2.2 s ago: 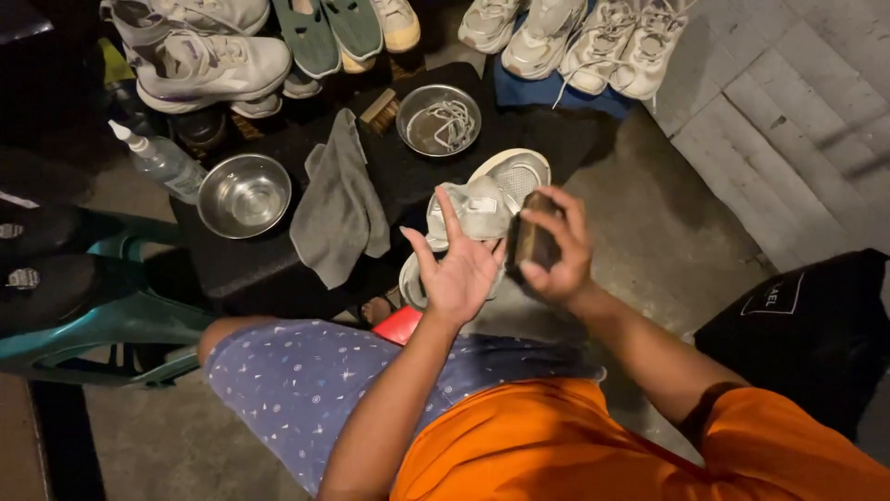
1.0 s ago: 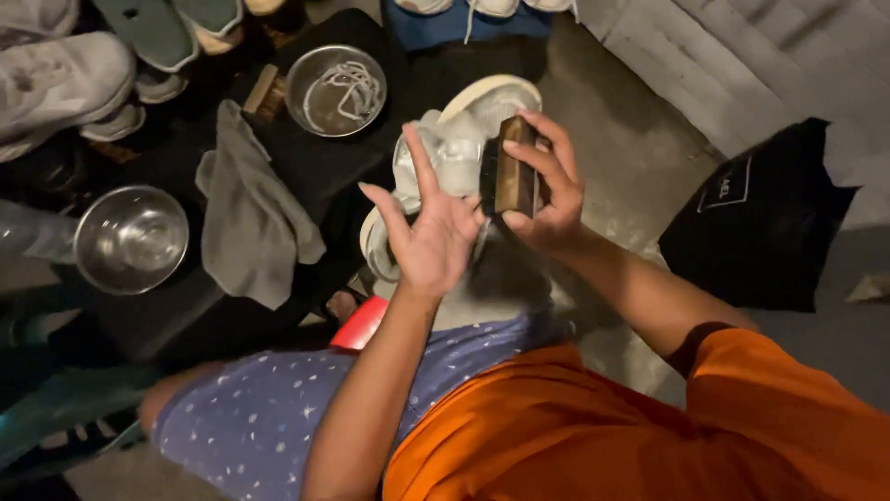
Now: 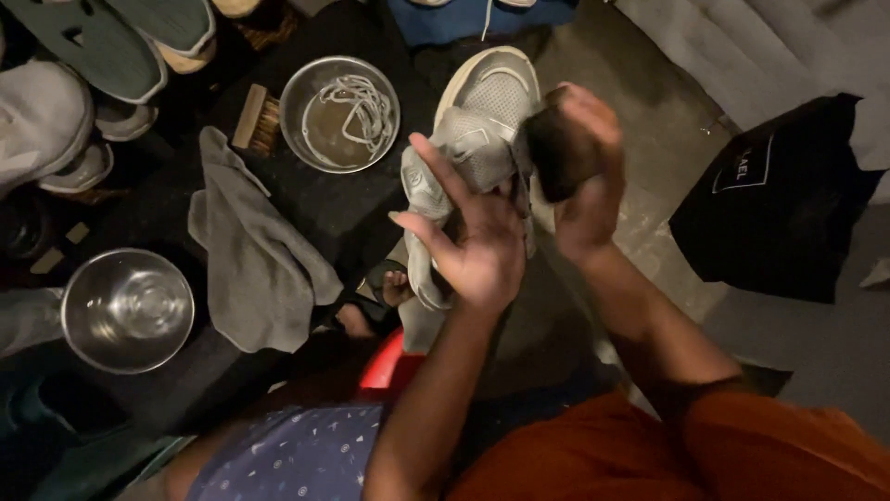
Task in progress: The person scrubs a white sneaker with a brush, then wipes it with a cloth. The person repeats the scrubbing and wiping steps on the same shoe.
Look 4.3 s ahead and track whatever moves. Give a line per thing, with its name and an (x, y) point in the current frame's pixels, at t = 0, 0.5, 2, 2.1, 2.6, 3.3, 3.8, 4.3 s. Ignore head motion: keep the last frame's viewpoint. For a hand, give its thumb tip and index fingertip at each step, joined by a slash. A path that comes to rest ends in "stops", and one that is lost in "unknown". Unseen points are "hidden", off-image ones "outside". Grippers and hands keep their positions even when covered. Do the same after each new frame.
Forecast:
white and grey mesh sneaker: (470, 160) (443, 155) (420, 192) (416, 207) (461, 274) (466, 258) (465, 269) (457, 271)
wooden brush with black bristles: (559, 145) (512, 173) (484, 203) (486, 218) (546, 254) (540, 280) (528, 279) (516, 270)
left hand: (398, 215)/(422, 133) (384, 233)/(405, 145) (332, 294)/(370, 180) (313, 295)/(367, 186) (408, 332)/(405, 228) (485, 277)/(423, 247) (472, 280)/(418, 246) (448, 289)/(435, 262)
right hand: (575, 146)/(568, 113) (542, 217)/(509, 145) (527, 246)/(490, 166) (540, 247)/(499, 177) (576, 298)/(548, 207) (530, 328)/(525, 239) (546, 345)/(505, 250) (520, 311)/(509, 231)

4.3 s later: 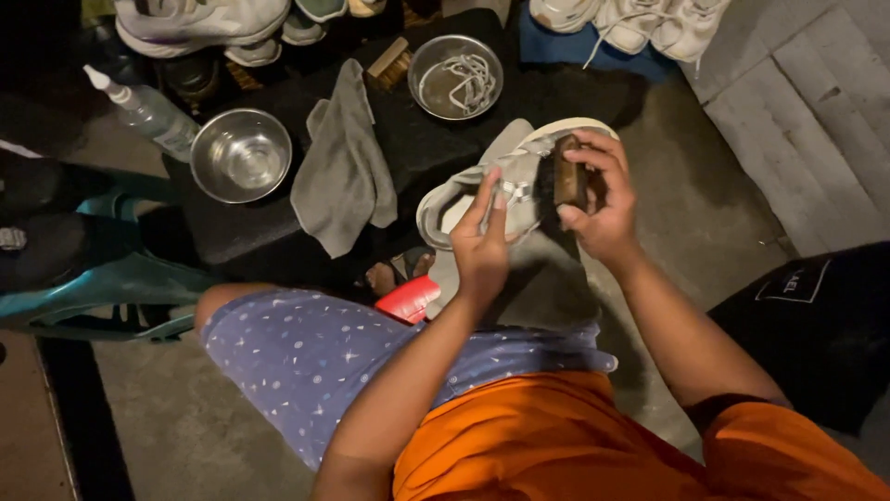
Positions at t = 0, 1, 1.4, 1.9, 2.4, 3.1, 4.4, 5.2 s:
white and grey mesh sneaker: (512, 185) (514, 193) (529, 177) (522, 184) (525, 182) (529, 181) (530, 181) (524, 186)
wooden brush with black bristles: (563, 181) (564, 188) (529, 240) (553, 218) (557, 196) (568, 200) (548, 244) (564, 199)
left hand: (498, 198)/(497, 172) (449, 209)/(516, 169) (447, 210)/(524, 163) (434, 213)/(514, 164) (434, 207)/(517, 156) (439, 203)/(511, 160) (431, 193)/(503, 150) (435, 203)/(506, 156)
right hand: (556, 210)/(568, 153) (526, 215)/(555, 168) (494, 285)/(507, 224) (523, 258)/(547, 195) (521, 229)/(555, 171) (530, 235)/(560, 185) (517, 291)/(538, 230) (526, 222)/(562, 179)

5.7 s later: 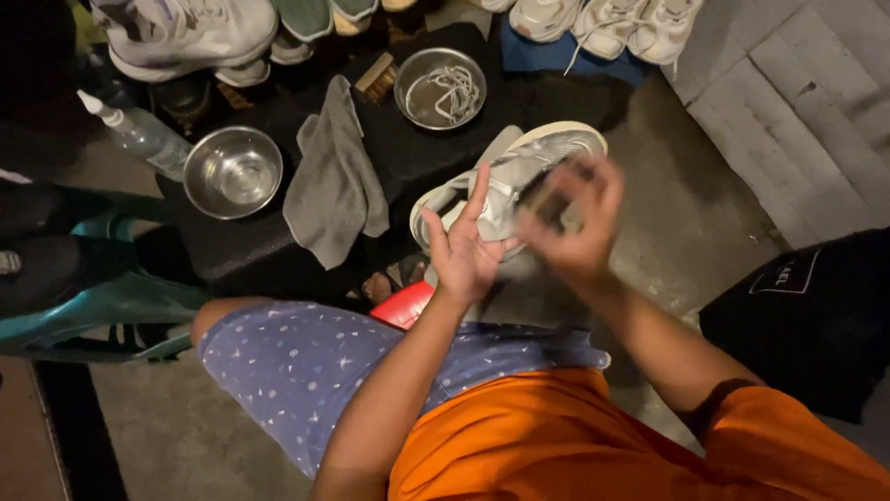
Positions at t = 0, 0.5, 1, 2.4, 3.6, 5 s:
wooden brush with black bristles: (553, 195) (515, 245) (501, 254) (498, 261) (626, 157) (621, 159)
left hand: (417, 210)/(486, 163) (412, 209)/(485, 157) (410, 206)/(496, 157) (394, 202)/(478, 152) (497, 204)/(447, 156) (499, 194)/(472, 157)
right hand: (517, 224)/(554, 179) (483, 287)/(499, 233) (471, 298)/(480, 245) (471, 318)/(475, 260) (680, 159)/(639, 124) (670, 160)/(630, 125)

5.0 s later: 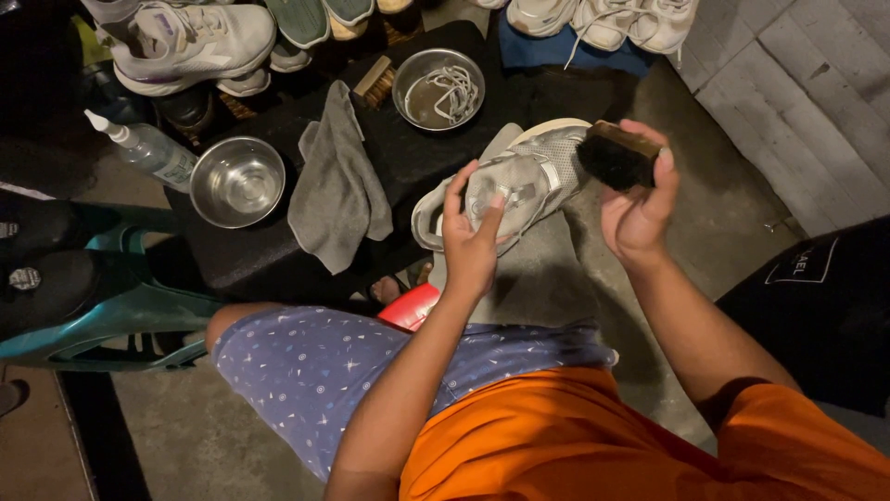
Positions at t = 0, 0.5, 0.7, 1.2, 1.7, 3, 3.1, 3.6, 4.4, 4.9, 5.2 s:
wooden brush with black bristles: (617, 156) (613, 156) (606, 155) (580, 159) (585, 153) (582, 160) (584, 158) (549, 201) (526, 242) (625, 152) (625, 146)
left hand: (495, 196)/(467, 160) (505, 190)/(498, 169) (489, 191)/(480, 181) (512, 209)/(494, 177) (502, 207)/(531, 217) (498, 194)/(476, 190) (494, 196)/(473, 193) (507, 205)/(483, 200) (510, 198)/(493, 185) (504, 196)/(485, 174) (509, 203)/(493, 181)
right hand: (667, 155)/(626, 121) (661, 151)/(619, 119) (649, 148)/(613, 119) (599, 160)/(585, 130) (617, 140)/(589, 118) (609, 162)/(578, 131) (615, 157)/(583, 127) (522, 244)/(534, 184) (501, 291)/(505, 228) (666, 156)/(650, 124) (656, 149)/(643, 116)

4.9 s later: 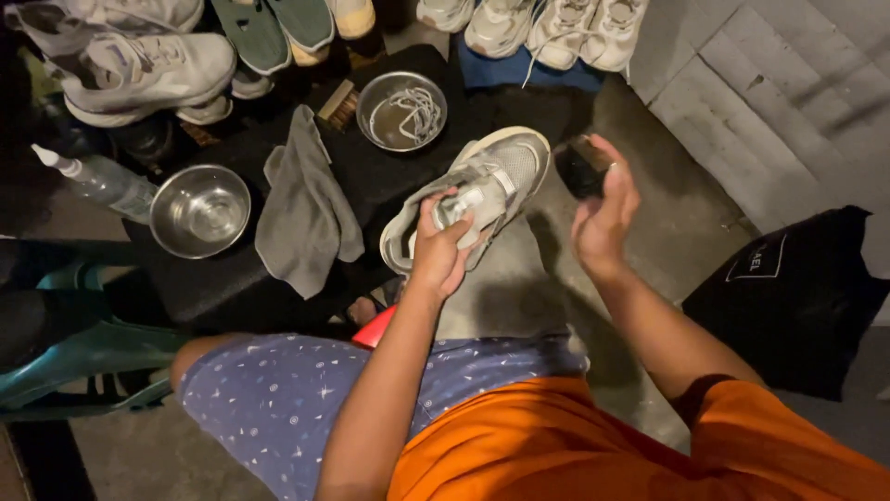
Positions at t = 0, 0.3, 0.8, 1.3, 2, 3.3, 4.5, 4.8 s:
white and grey mesh sneaker: (470, 199) (470, 202) (465, 206) (466, 208) (460, 216) (406, 237) (403, 229) (413, 236)
wooden brush with black bristles: (581, 167) (580, 161) (538, 175) (570, 151) (573, 136) (458, 173) (383, 107) (380, 113)
left hand: (471, 213)/(451, 192) (476, 219)/(459, 198) (490, 215)/(480, 210) (467, 197)/(467, 197) (460, 215)/(460, 208) (433, 298)/(425, 317) (410, 204)/(418, 174) (414, 211)/(422, 200)
right hand: (618, 169)/(602, 139) (608, 163)/(594, 133) (504, 218)/(521, 164) (625, 149)/(591, 107) (642, 127)/(593, 96) (467, 184)/(480, 116) (378, 139)/(362, 91) (398, 141)/(363, 95)

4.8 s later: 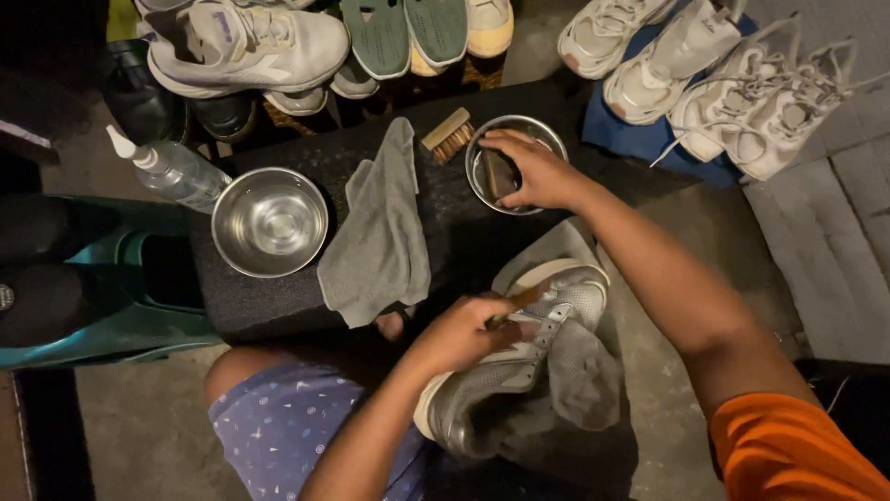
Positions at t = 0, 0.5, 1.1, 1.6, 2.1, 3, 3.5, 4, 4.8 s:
white and grey mesh sneaker: (515, 355) (514, 357) (514, 366) (518, 370) (513, 375) (529, 379) (552, 398) (555, 398) (552, 382)
wooden brush with black bristles: (496, 171) (503, 172) (528, 159) (520, 153) (524, 161) (624, 225) (656, 318) (626, 301) (622, 299)
left hand: (529, 336)/(535, 315) (540, 329)/(546, 296) (521, 334)/(535, 293) (526, 341)/(537, 297) (526, 353)/(533, 304) (544, 366)/(529, 297) (551, 396)/(567, 321) (531, 388)/(555, 346) (565, 364)/(536, 330)
right hand: (506, 207)/(484, 146) (507, 205)/(487, 151) (518, 148)/(522, 129) (523, 134)/(521, 133) (506, 139)/(520, 144) (663, 202)/(604, 192) (731, 327)/(655, 268) (684, 299)/(631, 260) (673, 297)/(629, 262)

